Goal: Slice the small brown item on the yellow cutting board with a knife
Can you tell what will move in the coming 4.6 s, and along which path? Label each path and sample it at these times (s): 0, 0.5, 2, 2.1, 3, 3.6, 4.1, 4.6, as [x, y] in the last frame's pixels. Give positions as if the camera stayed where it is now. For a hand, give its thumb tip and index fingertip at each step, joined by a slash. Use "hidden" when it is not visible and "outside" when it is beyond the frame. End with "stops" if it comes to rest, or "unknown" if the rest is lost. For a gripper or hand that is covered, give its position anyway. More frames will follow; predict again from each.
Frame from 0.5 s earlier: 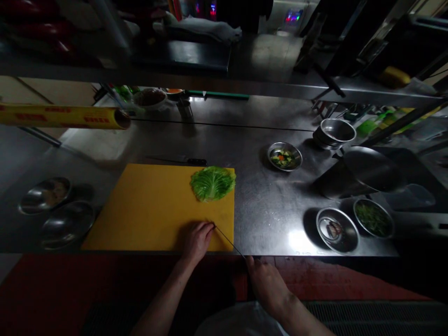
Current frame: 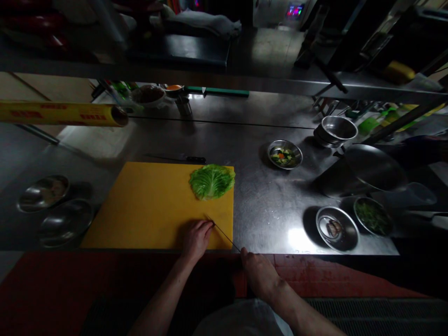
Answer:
left hand: [210, 227]/[215, 223] [210, 228]/[214, 224] [201, 239]/[206, 232] [202, 239]/[206, 232] [202, 235]/[208, 229] [202, 234]/[209, 228] [203, 234]/[210, 229] [201, 237]/[213, 224]

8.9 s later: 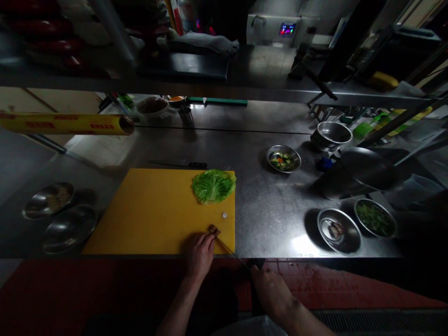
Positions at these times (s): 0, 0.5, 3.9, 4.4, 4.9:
black-handled kitchen knife: hidden [240, 257] [265, 217] [265, 217] [264, 213]
small pale round end piece: [225, 215] [225, 215] hidden [204, 215] [197, 195]

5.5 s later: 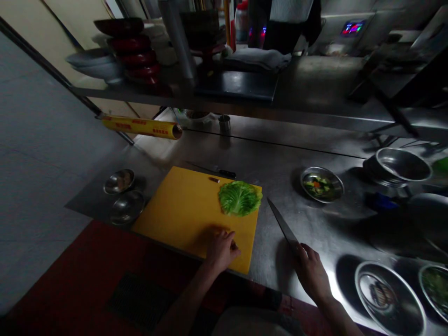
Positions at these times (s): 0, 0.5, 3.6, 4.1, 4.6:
black-handled kitchen knife: [288, 233] [285, 234] hidden [292, 245] [292, 245]
blue cloth: [382, 202] [382, 202] hidden hidden [269, 240]
left hand: [236, 248]/[235, 234] [229, 248]/[231, 246] unknown

